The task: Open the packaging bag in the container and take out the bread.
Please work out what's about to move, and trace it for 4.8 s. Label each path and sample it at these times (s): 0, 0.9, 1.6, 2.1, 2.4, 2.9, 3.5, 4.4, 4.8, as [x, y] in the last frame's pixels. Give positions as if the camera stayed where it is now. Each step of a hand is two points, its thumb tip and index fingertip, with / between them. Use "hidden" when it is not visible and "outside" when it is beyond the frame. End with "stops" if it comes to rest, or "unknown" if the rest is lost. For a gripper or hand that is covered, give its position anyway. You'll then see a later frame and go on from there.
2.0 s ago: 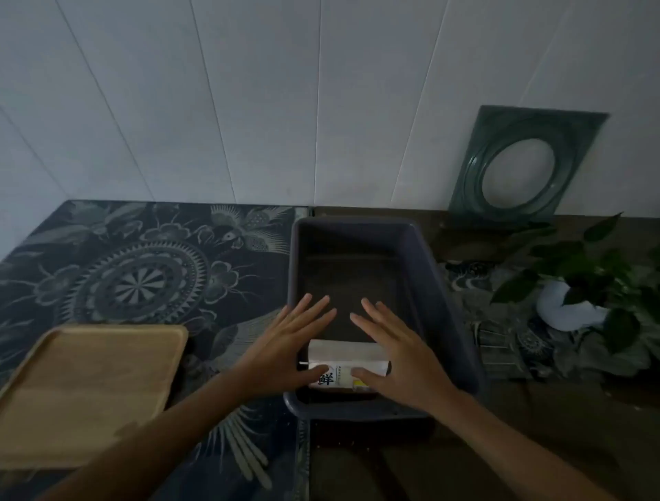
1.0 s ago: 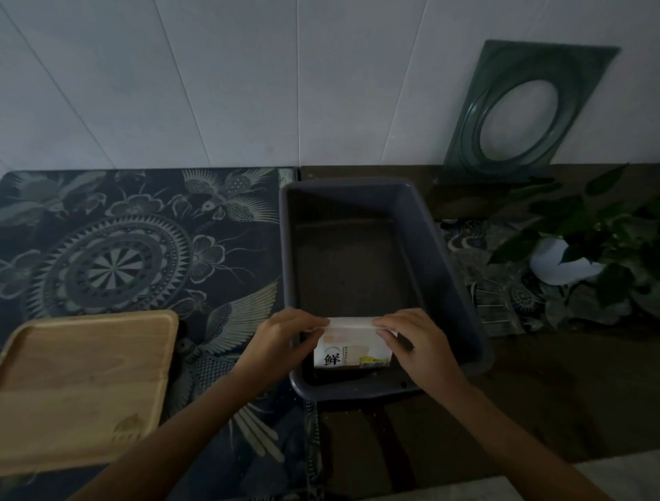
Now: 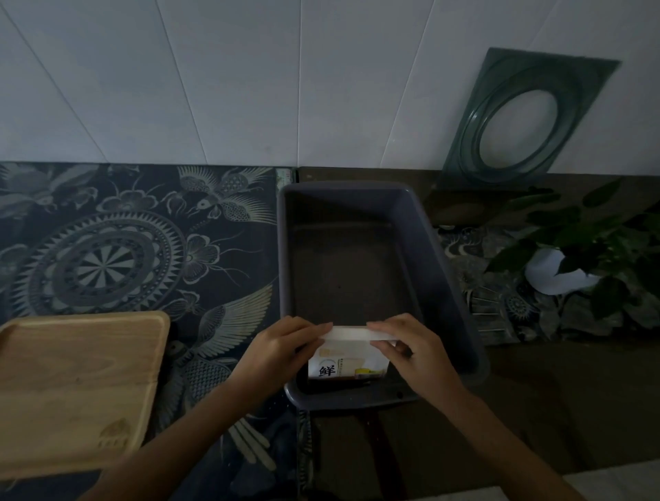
white paper bread bag: [349, 354] [351, 352] [350, 333] [348, 329] [350, 336] [339, 335] [352, 335] [348, 332] [347, 329]
bread slice: hidden hidden [370, 353] [370, 353] [370, 353] [370, 353] hidden hidden [342, 313]
left hand: [319, 342]/[329, 322] [343, 323]/[345, 324] [342, 298]/[344, 299] [335, 283]/[339, 282] [341, 299]/[344, 298] [342, 298]/[345, 299] [344, 286]/[348, 286] [332, 291]/[336, 289] [334, 290]/[335, 287]
right hand: [375, 341]/[369, 323] [375, 338]/[373, 317] [360, 364]/[358, 360] [371, 404]/[368, 399] [366, 391]/[366, 388] [339, 347]/[337, 334] [333, 358]/[336, 316] [320, 363]/[328, 312] [327, 363]/[330, 307]

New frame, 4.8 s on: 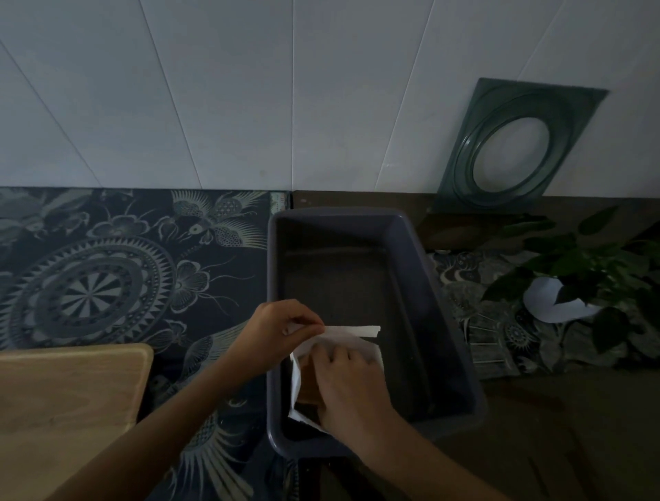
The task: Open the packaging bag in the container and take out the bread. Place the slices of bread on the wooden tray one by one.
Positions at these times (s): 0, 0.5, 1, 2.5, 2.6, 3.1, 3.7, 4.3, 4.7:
white paper bread bag: [335, 367] [320, 398] [343, 386] stops
bread slice: hidden hidden [347, 384] [287, 378] [258, 382] [85, 411] [48, 467] [54, 470] [52, 471]
bread slice: [311, 380] [353, 387] hidden hidden outside outside outside outside outside
left hand: [319, 328]/[322, 324] [319, 328]/[322, 325] [320, 302]/[330, 298] [242, 377]/[247, 337] [211, 384]/[221, 342] [34, 410]/[68, 371] [21, 453]/[42, 430] [24, 457]/[48, 442] [21, 465]/[28, 440]
right hand: [313, 406]/[317, 344] [323, 390]/[323, 333] [361, 386]/[362, 316] [302, 358]/[301, 317] [272, 360]/[276, 324] [97, 391]/[129, 353] [63, 444]/[80, 433] [77, 447]/[92, 444] [83, 454]/[97, 440]

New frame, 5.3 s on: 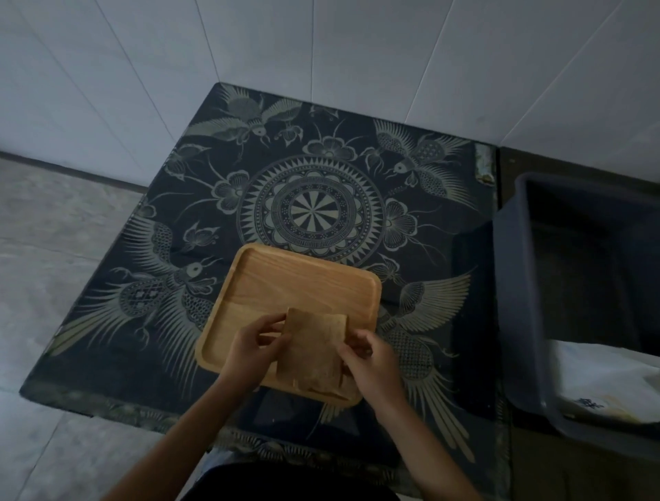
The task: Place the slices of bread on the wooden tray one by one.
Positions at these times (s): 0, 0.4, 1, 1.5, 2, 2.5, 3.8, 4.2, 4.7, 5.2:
bread slice: [311, 349] [267, 331] [244, 341] stops
bread slice: hidden hidden [342, 364] [342, 364] [342, 364] [342, 364] [329, 363] [326, 363] [316, 342] [320, 324]
left hand: [288, 336]/[289, 316] [241, 318]/[244, 302] [220, 319]/[225, 304] [211, 324]/[223, 308] [210, 326]/[219, 317] [228, 336]/[236, 296] [306, 364]/[305, 341] [299, 373]/[306, 341] [296, 360]/[299, 333] [300, 333]/[308, 311]
right hand: [337, 340]/[342, 334] [288, 324]/[295, 318] [263, 333]/[275, 330] [267, 335]/[281, 321] [268, 335]/[279, 321] [271, 328]/[286, 313] [348, 362]/[359, 354] [341, 363]/[352, 354] [338, 340]/[346, 326] [323, 329]/[319, 311]

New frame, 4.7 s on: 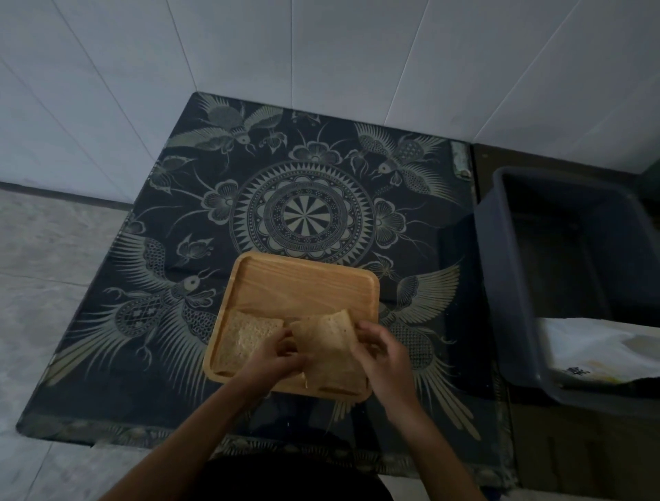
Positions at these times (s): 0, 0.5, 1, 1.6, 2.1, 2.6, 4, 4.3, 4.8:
bread slice: [326, 343] [332, 325] [306, 327] [278, 290] [266, 286] stops
left hand: [309, 362]/[308, 336] [315, 335]/[319, 314] [293, 321]/[298, 317] [252, 280]/[262, 270] [242, 277]/[246, 268] [240, 281]/[246, 273] [292, 318]/[293, 306] [316, 354]/[308, 337] [315, 367]/[311, 352]
right hand: [350, 338]/[356, 325] [338, 329]/[333, 312] [329, 312]/[329, 295] [292, 287]/[294, 282] [282, 286]/[279, 280] [285, 285]/[284, 270] [362, 319]/[366, 310] [367, 355]/[370, 350] [361, 368]/[365, 355]

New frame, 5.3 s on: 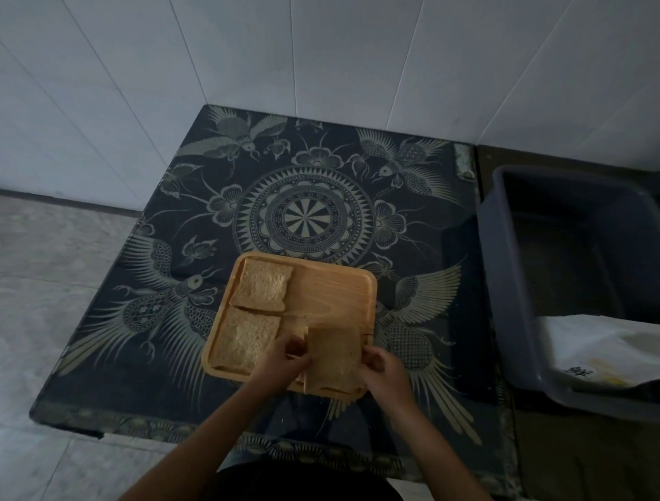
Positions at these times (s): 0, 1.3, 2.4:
bread slice: [334, 357] [342, 310] [339, 298]
left hand: [311, 357]/[306, 351] [325, 302]/[332, 303] [315, 298]/[319, 293]
right hand: [350, 358]/[356, 348] [356, 323]/[358, 313] [360, 303]/[364, 296]

